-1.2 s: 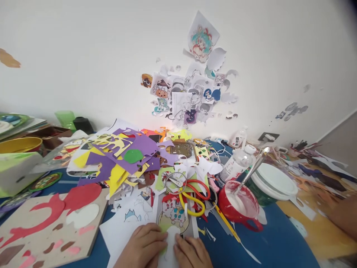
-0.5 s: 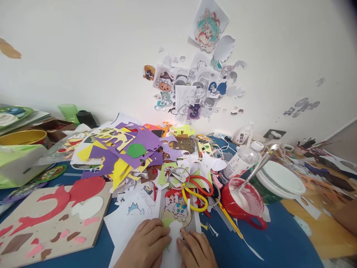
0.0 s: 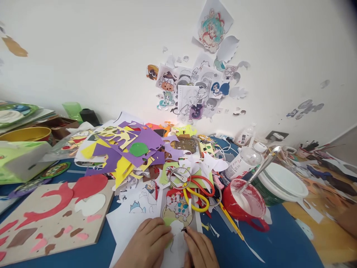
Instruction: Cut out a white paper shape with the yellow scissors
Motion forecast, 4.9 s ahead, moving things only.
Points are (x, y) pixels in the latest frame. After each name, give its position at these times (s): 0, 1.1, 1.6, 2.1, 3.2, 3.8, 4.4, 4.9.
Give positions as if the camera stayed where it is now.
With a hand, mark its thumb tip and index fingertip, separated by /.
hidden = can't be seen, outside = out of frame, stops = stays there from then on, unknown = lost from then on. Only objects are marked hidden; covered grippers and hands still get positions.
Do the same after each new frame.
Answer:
left hand: (163, 243)/(176, 240) (160, 241)/(173, 236) (135, 212)/(142, 204) unknown

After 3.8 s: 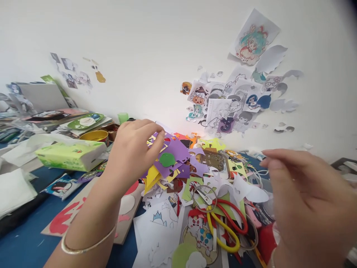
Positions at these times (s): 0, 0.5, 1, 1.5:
left hand: (163, 134)/(165, 138) (154, 129)/(155, 134) (154, 129)/(152, 131) (195, 161)/(193, 169)
right hand: (270, 166)/(261, 160) (253, 195)/(246, 187) (229, 229)/(222, 209) (237, 229)/(228, 209)

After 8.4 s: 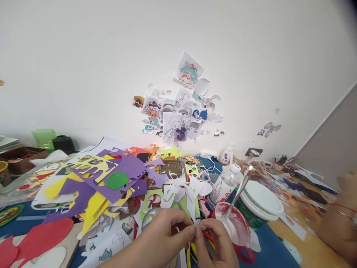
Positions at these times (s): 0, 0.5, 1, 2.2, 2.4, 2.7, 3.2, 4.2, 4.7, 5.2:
white paper scrap with cut-out holes: (187, 192) (187, 192) (187, 192) (187, 192) (187, 192) (187, 192) (187, 192) (181, 188) (180, 190) (180, 194)
small white paper piece: (198, 226) (198, 227) (197, 227) (190, 222) (190, 223) (188, 217) (183, 227) hidden hidden hidden
left hand: (194, 233)/(194, 243) (188, 222)/(186, 235) (189, 223)/(184, 234) (183, 220)/(186, 232) (182, 220)/(185, 232) (176, 216)/(179, 226) (168, 225)/(175, 232) (162, 202)/(169, 192) (162, 203)/(168, 184) (160, 198)/(169, 200)

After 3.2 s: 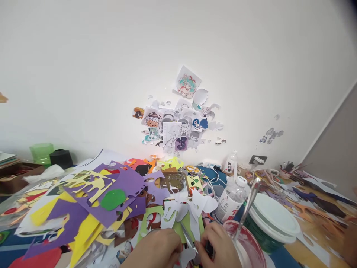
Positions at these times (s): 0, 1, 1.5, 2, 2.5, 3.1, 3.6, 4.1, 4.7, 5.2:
white paper with small sketches: hidden hidden hidden hidden hidden (164, 172) (145, 157) (145, 167) (127, 159) (154, 177)
white paper scrap with cut-out holes: (191, 206) (184, 205) (183, 207) (183, 212) (186, 212) (186, 212) (185, 216) (205, 213) (202, 210) (205, 214)
left hand: (170, 255)/(179, 263) (164, 222)/(171, 210) (164, 223)/(169, 200) (162, 217)/(171, 220) (175, 203)/(177, 204) (157, 168)/(157, 171) (137, 151)/(136, 154) (137, 155)/(137, 157) (116, 150)/(112, 151) (147, 172)/(143, 176)
right hand: (199, 239)/(199, 245) (194, 184)/(190, 189) (188, 198)/(188, 205) (190, 198)/(190, 207) (193, 199)/(192, 207) (198, 194)/(197, 204) (193, 195)/(188, 200) (169, 197)/(165, 208) (169, 206)/(169, 216) (170, 203)/(165, 210)

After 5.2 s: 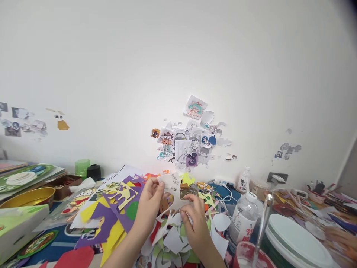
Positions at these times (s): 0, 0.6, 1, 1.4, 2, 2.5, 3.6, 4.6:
scissors with yellow and red handles: outside outside outside outside outside outside outside (211, 260)
white paper with small sketches: (171, 186) (159, 221) (167, 216) (163, 220) (157, 216) (152, 215) (166, 244) (156, 214)
left hand: (166, 181)/(162, 185) (157, 211)/(154, 214) (172, 232)/(169, 234) (175, 247)/(175, 230) (168, 238)/(165, 235) (164, 235)/(162, 234) (162, 233)/(159, 229) (162, 228)/(156, 234)
right hand: (183, 211)/(179, 218) (169, 235)/(169, 246) (175, 227)/(173, 236) (174, 225)/(170, 233) (176, 229)/(173, 228) (173, 232)/(171, 231) outside outside/(203, 261)

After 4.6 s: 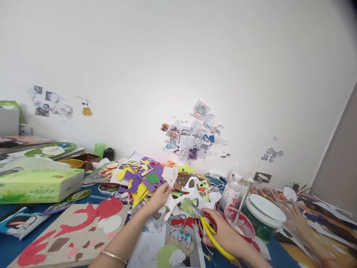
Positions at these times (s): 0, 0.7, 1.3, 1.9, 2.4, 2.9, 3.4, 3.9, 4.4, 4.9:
scissors with yellow and red handles: (204, 221) (214, 211) (197, 212) (190, 207) (186, 207) (186, 206) (187, 204) (193, 226) stops
white paper with small sketches: (170, 179) (172, 180) (180, 184) (176, 190) (171, 194) (171, 194) (173, 192) (167, 174) (183, 186) (193, 206)
left hand: (173, 188)/(169, 191) (173, 187)/(168, 189) (181, 194)/(176, 177) (178, 195)/(179, 177) (179, 196)/(178, 196) (181, 199)/(176, 203) (181, 200)/(179, 198) (173, 182)/(173, 179) (182, 192)/(180, 182) (182, 196)/(180, 197)
right hand: (204, 239)/(201, 209) (222, 227)/(211, 200) (197, 222)/(192, 198) (197, 214)/(187, 202) (196, 216)/(183, 204) (194, 214)/(182, 207) (193, 213)/(182, 205) (198, 235)/(192, 218) (194, 200)/(192, 196) (202, 215)/(199, 211)

